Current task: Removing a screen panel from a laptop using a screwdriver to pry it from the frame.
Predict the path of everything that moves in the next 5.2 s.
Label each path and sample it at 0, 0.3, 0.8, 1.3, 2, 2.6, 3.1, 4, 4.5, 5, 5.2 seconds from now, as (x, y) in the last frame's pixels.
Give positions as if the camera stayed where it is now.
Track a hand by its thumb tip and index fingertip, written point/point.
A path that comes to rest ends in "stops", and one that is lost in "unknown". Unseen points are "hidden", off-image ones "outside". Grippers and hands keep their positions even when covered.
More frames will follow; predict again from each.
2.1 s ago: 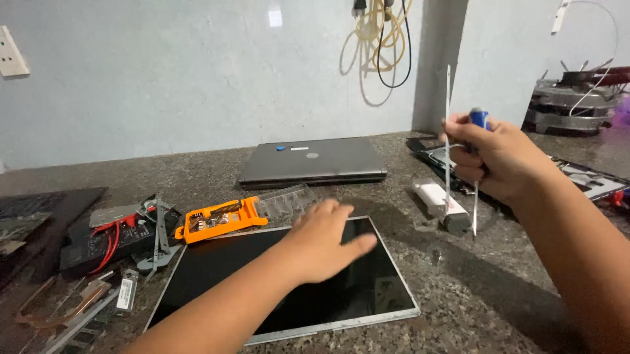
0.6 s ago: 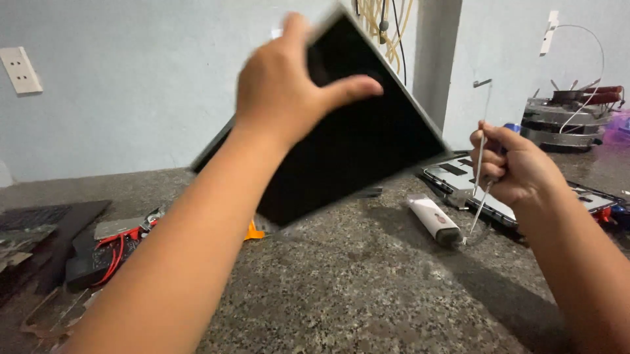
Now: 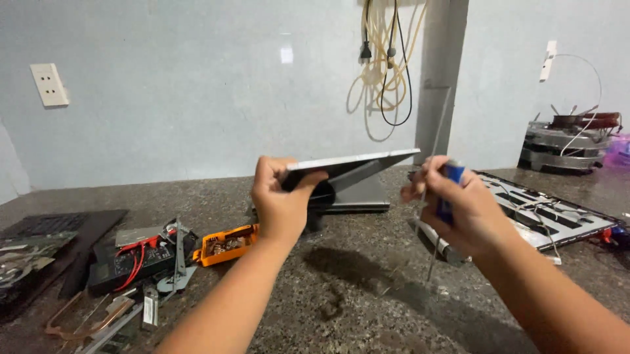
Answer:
laptop LCD panel with white back: (340, 177) (345, 196) (340, 200) (335, 203) (331, 203) (328, 204) (315, 202) (331, 195) (339, 198) (343, 193) (346, 193)
blue-handled screwdriver: (444, 211) (425, 222) (415, 236) (415, 238) (415, 241) (414, 242) (414, 240) (412, 241) (418, 237) (437, 222) (443, 224)
thin metal hinge bracket: (431, 162) (401, 186) (377, 212) (384, 210) (381, 214) (377, 214) (379, 209) (382, 212) (391, 199) (434, 174) (436, 181)
left hand: (329, 173)/(286, 182) (343, 203)/(330, 179) (329, 212)/(333, 211) (341, 218)/(336, 218) (345, 217)/(340, 220) (344, 221)/(340, 221) (332, 222)/(343, 214) (309, 208)/(316, 223) (319, 203)/(333, 207) (326, 202)/(333, 203) (330, 203)/(338, 205)
right hand: (430, 169)/(427, 175) (400, 191)/(401, 188) (374, 207)/(376, 204) (382, 204)/(380, 200) (380, 211)/(379, 205) (373, 212)/(375, 207) (375, 209)/(376, 203) (379, 203)/(376, 203) (391, 194)/(391, 192) (432, 177)/(428, 176) (437, 182)/(430, 181)

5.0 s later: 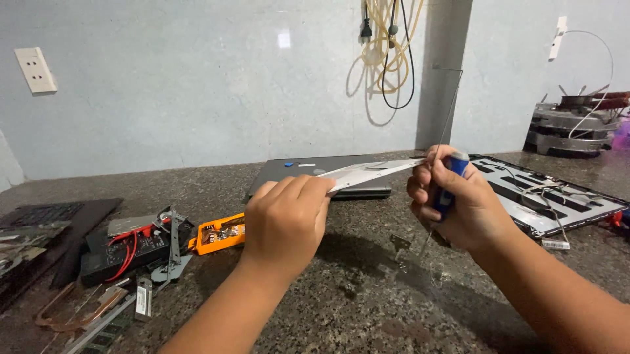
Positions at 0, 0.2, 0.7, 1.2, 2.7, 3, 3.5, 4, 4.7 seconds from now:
laptop LCD panel with white back: (340, 178) (342, 178) (338, 183) (337, 184) (365, 166) (362, 162) (361, 160) (358, 183) (355, 173)
blue-handled screwdriver: (440, 208) (446, 211) (444, 218) (442, 220) (478, 222) (480, 223) (481, 224) (459, 218) (455, 208)
thin metal hinge bracket: (437, 157) (440, 165) (428, 181) (424, 185) (477, 157) (481, 160) (479, 164) (450, 165) (448, 155)
left hand: (321, 188)/(329, 189) (325, 190)/(334, 191) (324, 195)/(335, 191) (321, 193)/(331, 194) (288, 172)/(320, 181) (288, 176)/(323, 185) (296, 184)/(327, 189) (322, 177)/(331, 190) (279, 166)/(288, 161)
right hand: (435, 160)/(431, 159) (440, 166)/(433, 165) (429, 181)/(423, 179) (425, 184)/(418, 182) (483, 166)/(463, 167) (485, 175)/(470, 176) (484, 178)/(469, 180) (454, 167)/(439, 164) (451, 154)/(441, 154)

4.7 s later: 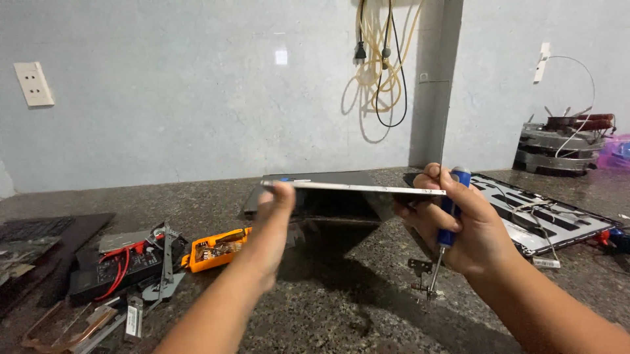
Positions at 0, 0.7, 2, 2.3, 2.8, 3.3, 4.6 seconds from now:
laptop LCD panel with white back: (349, 194) (361, 193) (312, 137) (311, 138) (325, 158) (336, 177) (330, 194)
blue-handled screwdriver: (448, 230) (481, 226) (477, 214) (478, 215) (471, 221) (463, 224) (445, 225)
thin metal hinge bracket: (440, 177) (481, 170) (482, 166) (486, 164) (476, 160) (470, 161) (439, 179)
left hand: (274, 188)/(283, 180) (289, 214)/(292, 182) (281, 280)/(225, 152) (282, 273)/(231, 150) (264, 247)/(245, 156) (261, 229)/(262, 168) (295, 224)/(280, 177)
right hand: (443, 177)/(434, 177) (483, 176)/(471, 178) (478, 178)/(472, 172) (483, 175)/(474, 176) (476, 164)/(463, 171) (470, 163)/(459, 166) (440, 171)/(435, 175)

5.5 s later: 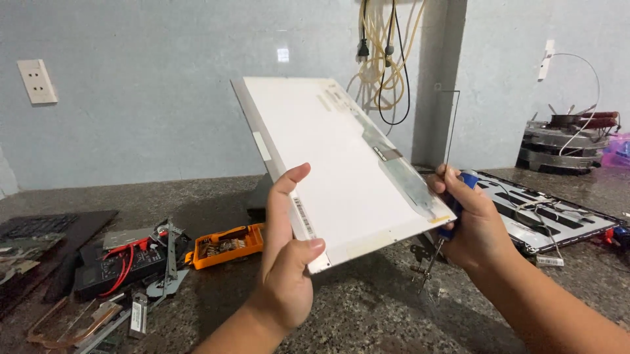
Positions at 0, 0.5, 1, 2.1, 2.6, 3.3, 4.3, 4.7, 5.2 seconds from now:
laptop LCD panel with white back: (330, 157) (334, 158) (353, 193) (344, 201) (345, 200) (349, 206) (351, 206) (361, 207) (360, 203)
blue-handled screwdriver: (451, 222) (453, 223) (451, 224) (453, 196) (463, 200) (440, 218) (445, 214) (461, 194) (462, 200)
thin metal hinge bracket: (445, 175) (452, 172) (450, 176) (412, 191) (408, 198) (392, 225) (397, 223) (415, 197) (420, 199)
left hand: (313, 245)/(310, 170) (320, 249)/(332, 220) (301, 212)/(325, 209) (307, 210)/(308, 207) (315, 211)/(314, 195) (334, 229)/(320, 188) (332, 229)/(330, 203) (339, 226)/(338, 210) (347, 225)/(344, 206)
right hand: (446, 170)/(440, 175) (451, 168)/(447, 176) (452, 168)/(448, 174) (418, 200)/(418, 203) (417, 205)/(417, 202) (400, 227)/(399, 227) (405, 228)/(400, 227) (418, 202)/(418, 204) (419, 200)/(421, 202)

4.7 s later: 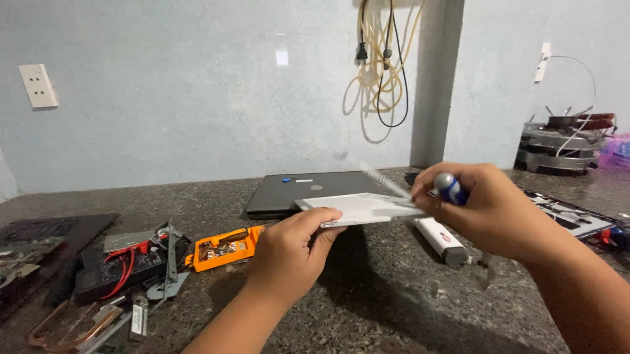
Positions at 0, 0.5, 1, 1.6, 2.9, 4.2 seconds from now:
laptop LCD panel with white back: (359, 208) (358, 205) (341, 204) (314, 203) (325, 207) (326, 204)
blue-handled screwdriver: (457, 196) (457, 201) (443, 237) (430, 245) (423, 244) (404, 238)
thin metal hinge bracket: (411, 199) (416, 201) (403, 213) (398, 219) (387, 212) (361, 214)
left hand: (338, 228)/(336, 212) (345, 227)/(342, 208) (340, 227)/(341, 206) (344, 220)/(342, 218) (338, 219)/(326, 213) (331, 229)/(358, 207)
right hand: (415, 203)/(415, 206) (416, 202)/(418, 204) (403, 211)/(406, 211) (398, 216)/(397, 217) (390, 214)/(387, 214) (363, 224)/(362, 214)

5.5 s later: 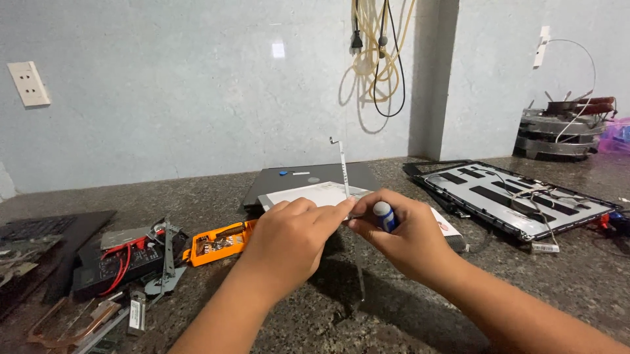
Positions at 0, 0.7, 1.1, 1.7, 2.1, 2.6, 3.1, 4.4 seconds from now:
laptop LCD panel with white back: (315, 197) (314, 196) (313, 194) (311, 205) (308, 210) (303, 216) (309, 227) (304, 177)
blue-handled screwdriver: (392, 226) (403, 230) (414, 234) (433, 230) (414, 225) (404, 218) (379, 232) (382, 214)
thin metal hinge bracket: (349, 208) (363, 207) (377, 206) (397, 239) (389, 249) (375, 248) stops
left hand: (313, 229)/(349, 201) (327, 222)/(346, 198) (307, 221)/(317, 204) (307, 259)/(308, 246) (297, 248)/(300, 245) (262, 228)/(254, 231) (264, 226)/(256, 208) (255, 195)/(240, 159)
right hand: (350, 226)/(358, 219) (347, 219)/(359, 202) (365, 202)/(382, 193) (397, 221)/(401, 210) (399, 229)/(403, 227) (362, 193)/(369, 208) (348, 227)/(351, 224) (356, 192)/(361, 182)

